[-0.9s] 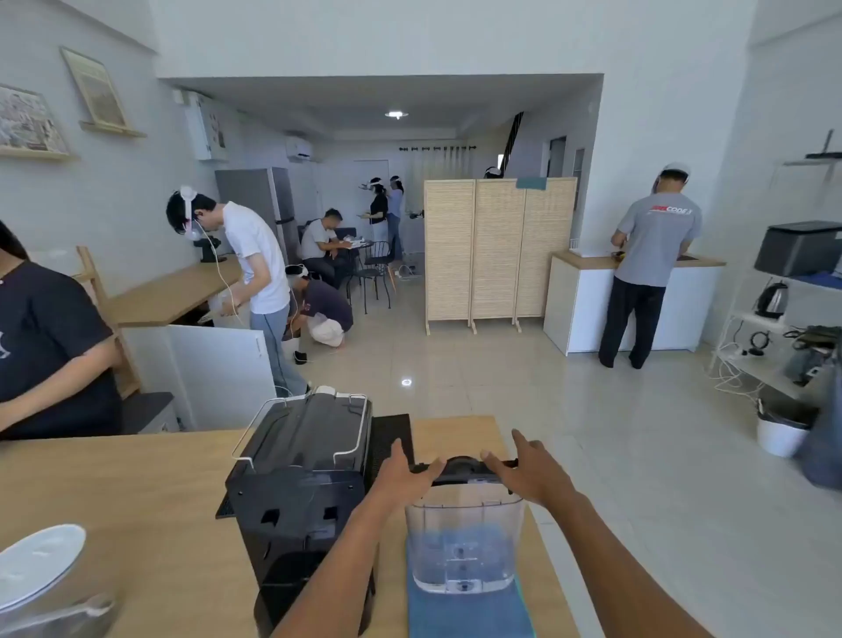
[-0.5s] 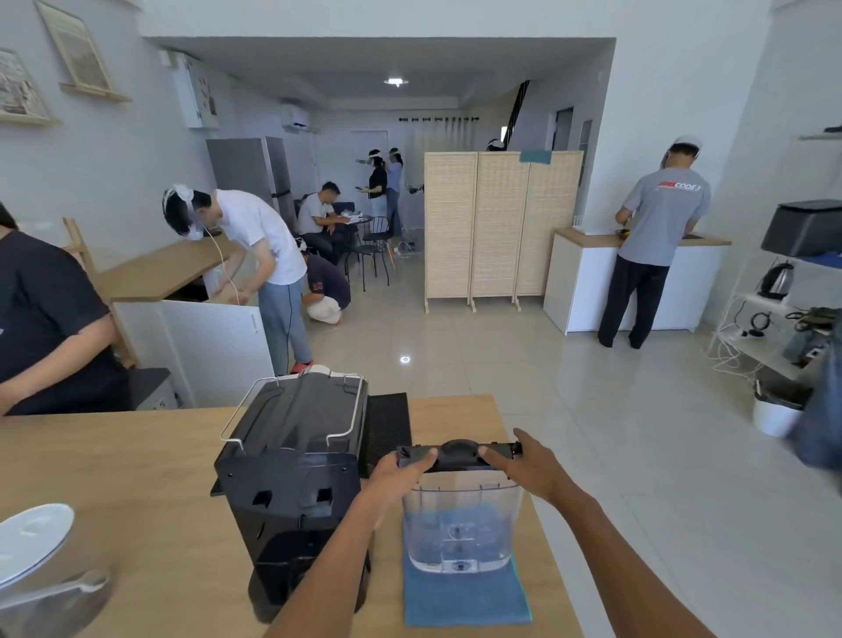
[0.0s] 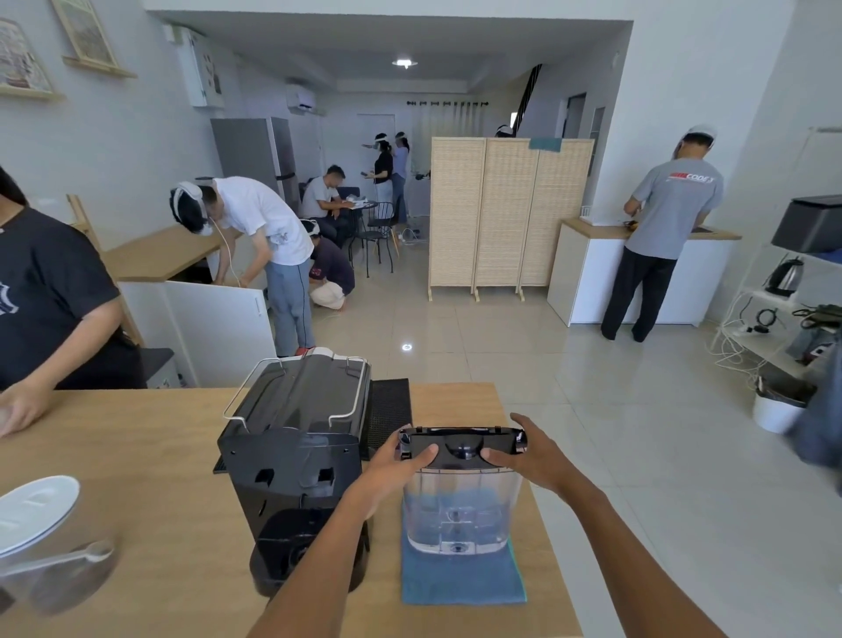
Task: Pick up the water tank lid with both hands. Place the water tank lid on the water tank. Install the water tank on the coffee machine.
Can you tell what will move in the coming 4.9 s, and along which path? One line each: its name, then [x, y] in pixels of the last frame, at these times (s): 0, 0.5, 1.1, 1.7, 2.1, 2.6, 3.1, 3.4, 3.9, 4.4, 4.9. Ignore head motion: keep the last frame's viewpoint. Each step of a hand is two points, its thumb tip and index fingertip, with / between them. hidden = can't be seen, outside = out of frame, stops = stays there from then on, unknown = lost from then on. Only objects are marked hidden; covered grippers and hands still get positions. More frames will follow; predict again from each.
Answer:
clear plastic water tank: [458, 508] [458, 508] [458, 508] [458, 508] [458, 508] [460, 508] [459, 516] [444, 525] [312, 545] [249, 524] [263, 521]
black water tank lid: [462, 447] [462, 445] [462, 440] [461, 437] [463, 441] [463, 449] [463, 457] [447, 468] [330, 477] [281, 457] [293, 453]
left hand: [442, 441]/[417, 426] [426, 435]/[420, 412] [417, 397]/[417, 402] [430, 405]/[413, 390] [437, 427]/[404, 394] [455, 468]/[430, 418] [440, 499]/[434, 431] [416, 509]/[403, 437] [279, 532]/[264, 449] [228, 498]/[216, 422] [255, 502]/[229, 424]
right hand: [482, 453]/[508, 414] [484, 448]/[498, 411] [499, 399]/[500, 391] [500, 397]/[499, 390] [496, 429]/[502, 400] [483, 468]/[491, 419] [477, 501]/[492, 430] [467, 513]/[480, 434] [338, 536]/[363, 436] [271, 505]/[314, 419] [278, 494]/[326, 422]

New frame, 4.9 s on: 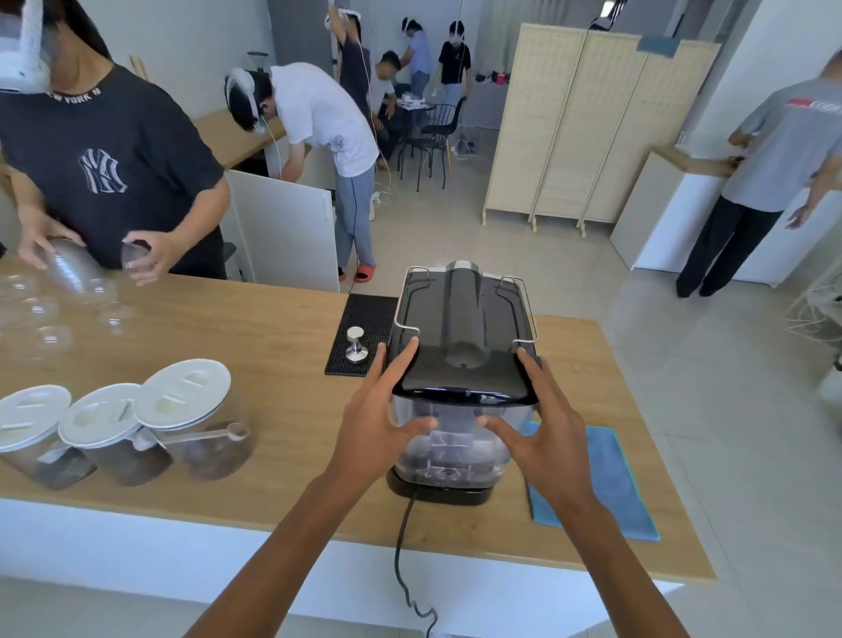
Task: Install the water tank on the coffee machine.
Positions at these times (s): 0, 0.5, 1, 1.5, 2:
left hand: [441, 418]/[415, 334] [444, 415]/[414, 333] [444, 417]/[418, 342] [441, 419]/[415, 344] [385, 470]/[363, 407]
right hand: [481, 417]/[524, 347] [481, 412]/[522, 348] [477, 420]/[520, 356] [476, 423]/[521, 359] [498, 469]/[540, 420]

